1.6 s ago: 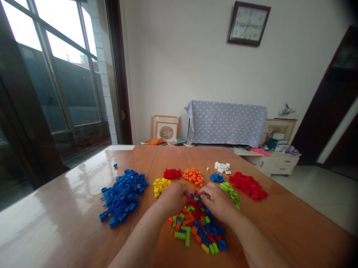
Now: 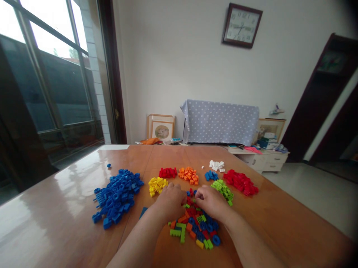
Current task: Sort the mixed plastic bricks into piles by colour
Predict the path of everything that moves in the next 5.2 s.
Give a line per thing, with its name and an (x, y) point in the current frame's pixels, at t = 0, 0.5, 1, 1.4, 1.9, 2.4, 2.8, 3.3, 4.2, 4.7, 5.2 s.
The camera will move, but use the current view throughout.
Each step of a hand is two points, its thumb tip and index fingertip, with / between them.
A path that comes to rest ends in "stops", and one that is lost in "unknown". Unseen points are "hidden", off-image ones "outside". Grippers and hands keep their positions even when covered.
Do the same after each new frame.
small lime green brick: (196, 197) (201, 196) (208, 200) (214, 203) (223, 206) (229, 199) (225, 204) hidden hidden hidden hidden
thin lime green brick: hidden hidden hidden hidden hidden hidden (188, 199) (199, 204) (230, 195) hidden hidden
left hand: (180, 206)/(183, 206) (179, 205)/(181, 206) (182, 204)/(182, 204) (178, 202)/(180, 202) (181, 203)/(181, 205) (181, 205)/(179, 203) (184, 202)/(184, 201) (199, 208)/(200, 206) (184, 185)/(185, 186) (171, 191)/(175, 194) (176, 202)/(174, 205)
right hand: (199, 199)/(199, 202) (206, 196)/(206, 199) unknown

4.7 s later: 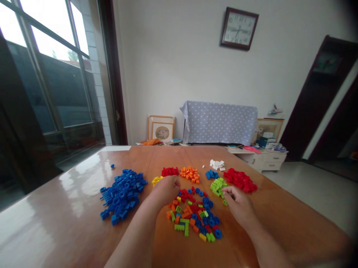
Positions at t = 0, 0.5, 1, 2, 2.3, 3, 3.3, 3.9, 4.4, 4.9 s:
small lime green brick: hidden hidden hidden hidden hidden (191, 189) (191, 191) (204, 196) (228, 190) hidden
left hand: (174, 189)/(178, 191) (179, 199)/(177, 202) (184, 207)/(179, 209) (177, 211)/(180, 213) (185, 201)/(186, 202) (191, 196)/(195, 192) (191, 196)/(193, 191) (200, 200)/(199, 192) (191, 183)/(189, 178) (184, 178)/(183, 174)
right hand: (224, 193)/(222, 192) (196, 203)/(196, 205) (194, 199)/(195, 201) (193, 203)/(190, 205) (197, 199)/(196, 200) (229, 190)/(227, 191) (229, 189)/(228, 187) (208, 198)/(205, 197) (228, 192)/(227, 189) (222, 194)/(219, 190)

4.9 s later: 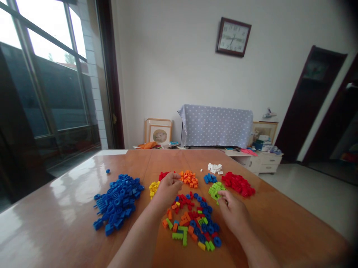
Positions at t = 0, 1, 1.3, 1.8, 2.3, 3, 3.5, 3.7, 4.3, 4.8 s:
small yellow brick: (177, 204) (178, 204) (179, 201) (179, 196) (174, 177) hidden hidden hidden hidden hidden
teal blue brick: (145, 218) (145, 218) (145, 218) (145, 218) (145, 218) (145, 218) (145, 219) (145, 219) (145, 220) (155, 221)
left hand: (183, 183)/(181, 180) (173, 200)/(175, 202) (175, 205)/(175, 204) (178, 200)/(178, 197) (175, 181)/(172, 179) (144, 203)/(150, 201) (149, 208)/(153, 209) (152, 208)/(155, 208) (143, 215)/(149, 213) (153, 231)/(158, 231)
right hand: (221, 199)/(217, 196) (203, 210)/(199, 212) (205, 205)/(202, 208) (207, 201)/(202, 202) (210, 198)/(206, 200) stops

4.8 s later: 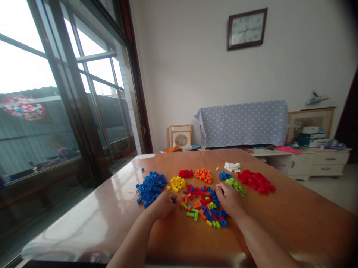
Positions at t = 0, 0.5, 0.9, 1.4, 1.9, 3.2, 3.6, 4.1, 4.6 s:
long lime green brick: (196, 216) (196, 216) (196, 216) (199, 212) (213, 196) hidden hidden hidden hidden
lime green brick: (195, 211) (195, 211) (195, 211) (195, 211) (195, 211) (195, 211) (195, 211) (194, 208) (213, 193)
studded lime green brick: (191, 214) (191, 214) (192, 212) (193, 210) (195, 208) hidden (192, 214) stops
left hand: (172, 207)/(176, 207) (181, 205)/(184, 204) (196, 219)/(193, 219) (195, 215)/(196, 216) (195, 210)/(196, 206) (190, 212)/(188, 211) (183, 208)/(184, 205) (185, 209)/(186, 208) (190, 215)/(190, 210)
right hand: (219, 188)/(217, 191) (219, 189)/(216, 191) (218, 189)/(216, 191) (210, 199)/(206, 200) (219, 201)/(218, 201) (242, 195)/(240, 194) (220, 205)/(217, 205) (200, 211)/(199, 210) (218, 197)/(217, 199)

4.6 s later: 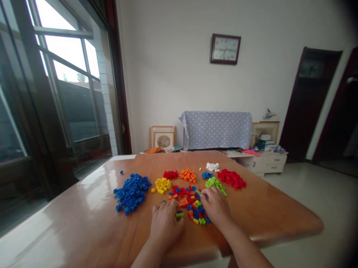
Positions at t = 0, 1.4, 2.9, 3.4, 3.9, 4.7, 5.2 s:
square lime green brick: (197, 203) (197, 203) (197, 203) (197, 203) (196, 202) (221, 184) hidden
left hand: (179, 217)/(178, 211) (179, 215)/(183, 211) (179, 211)/(183, 203) (179, 211)/(183, 207) (179, 211)/(183, 208) stops
right hand: (204, 195)/(203, 197) (190, 213)/(185, 213) (203, 204)/(197, 202) (201, 206)/(197, 204) (199, 204)/(198, 204) (220, 183)/(220, 185) (223, 181)/(223, 182)

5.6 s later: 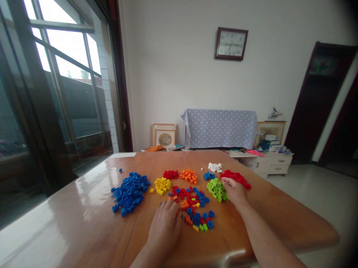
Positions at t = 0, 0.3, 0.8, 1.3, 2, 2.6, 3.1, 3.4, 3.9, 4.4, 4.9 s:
pair of lime green bricks: (204, 227) (204, 227) (204, 227) (202, 225) (225, 186) (223, 184) hidden hidden hidden hidden hidden
small lime green brick: (194, 199) (194, 199) (194, 199) (194, 199) (194, 199) (194, 199) (194, 199) (194, 199) (194, 199) (193, 198) (225, 192)
left hand: (178, 214)/(182, 213) (178, 214)/(182, 215) (179, 214)/(182, 217) (179, 214)/(182, 217) (178, 214)/(181, 217) (178, 214)/(182, 217) (177, 214)/(181, 216) (173, 211)/(178, 206) (166, 209)/(171, 200) (170, 210)/(171, 203) (173, 211)/(172, 204)
right hand: (224, 182)/(222, 179) (225, 182)/(223, 180) (210, 220)/(211, 223) (206, 227)/(204, 230) (224, 186)/(224, 189) (223, 184)/(223, 182) (225, 184)/(222, 182) (213, 186)/(211, 187) (197, 196)/(199, 202) (194, 199)/(196, 201) (225, 191)/(226, 194)

